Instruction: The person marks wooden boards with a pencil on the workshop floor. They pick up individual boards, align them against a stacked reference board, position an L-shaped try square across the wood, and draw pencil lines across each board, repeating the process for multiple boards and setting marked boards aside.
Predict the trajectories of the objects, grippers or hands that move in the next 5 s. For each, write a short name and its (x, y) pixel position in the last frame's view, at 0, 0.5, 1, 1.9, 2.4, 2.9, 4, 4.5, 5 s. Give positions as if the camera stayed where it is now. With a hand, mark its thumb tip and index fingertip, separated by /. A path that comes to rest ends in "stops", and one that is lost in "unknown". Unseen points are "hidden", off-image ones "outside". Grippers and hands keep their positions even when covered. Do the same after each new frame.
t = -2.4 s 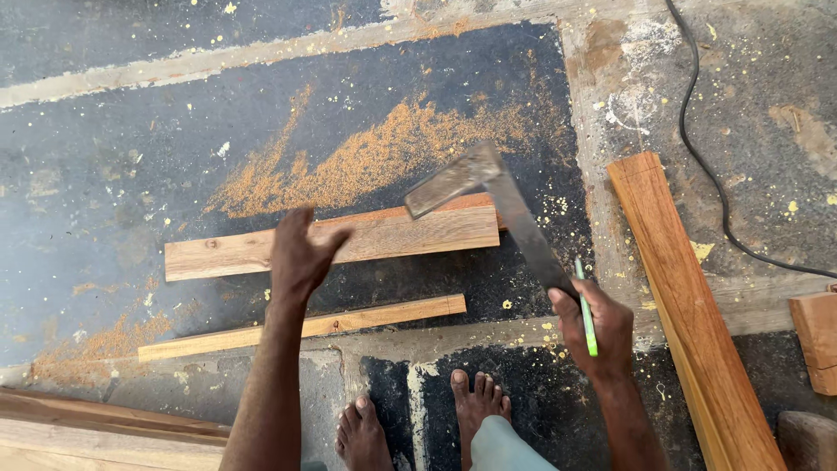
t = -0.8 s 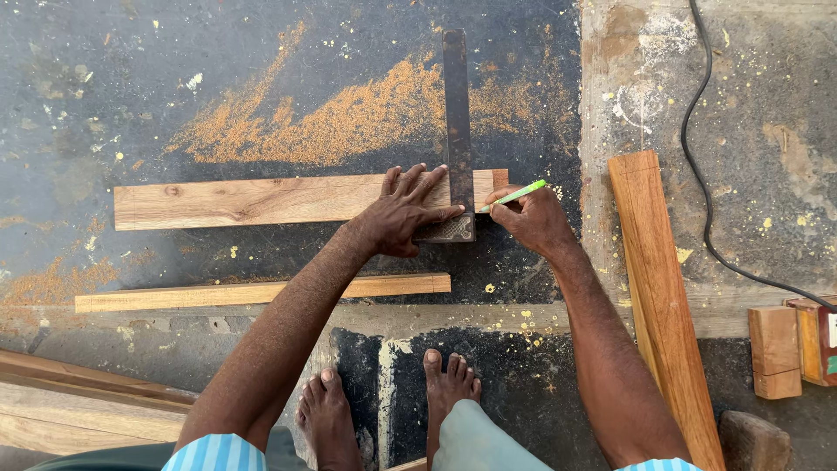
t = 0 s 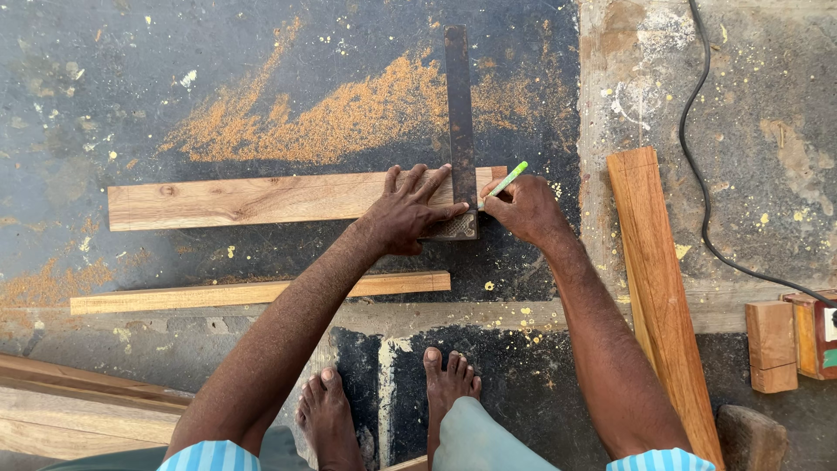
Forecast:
metal try square: (460, 154) (453, 154) (452, 151) (461, 139) (452, 144) hidden (454, 207) (454, 215) (459, 219)
green pencil: (505, 182) (490, 175) (498, 177) (516, 212) hidden hidden (475, 279) (504, 222) (498, 215)
pale brown grained board: (301, 199) (301, 199) (301, 199) (301, 199) (301, 199) (322, 185) (312, 187) (303, 198) (303, 198)
left hand: (411, 257)/(467, 210) (408, 265)/(459, 216) (411, 266)/(460, 215) (440, 218)/(470, 188) (465, 158)/(472, 145) (353, 196)/(375, 166) (437, 179)/(450, 154) (424, 185)/(442, 154) (433, 188)/(447, 156)

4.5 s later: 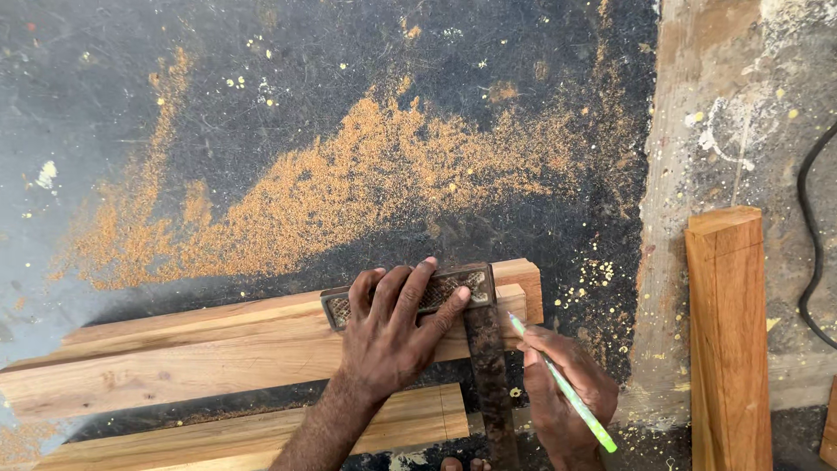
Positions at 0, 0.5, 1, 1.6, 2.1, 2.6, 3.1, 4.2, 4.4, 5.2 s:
metal try square: (484, 340) (491, 342) (490, 342) (489, 335) (445, 386) outside outside stops
green pencil: (562, 382) (554, 374) (546, 378) (545, 372) (590, 390) (426, 378) outside (774, 454) outside outside
pale brown grained board: (268, 356) (268, 356) (268, 356) (268, 356) (268, 356) (351, 404) outside (722, 442) (703, 461) outside
stack of orange-brown boards: (730, 360) (730, 360) (730, 360) (730, 360) (730, 360) (730, 360) (730, 360) hidden hidden (735, 470)
left hand: (439, 314)/(466, 284) (453, 323)/(473, 281) (452, 324)/(473, 282) (451, 320)/(472, 283) (392, 395)/(393, 378) (348, 466)/(328, 452) outside outside/(504, 434) outside/(498, 433) (495, 460)/(488, 421)
right hand: (533, 355)/(535, 331) (525, 347)/(529, 322) (517, 349)/(521, 324) (524, 365)/(524, 336) (536, 392)/(568, 344) (412, 399)/(402, 368) outside (681, 457)/(756, 437) outside/(727, 464) outside

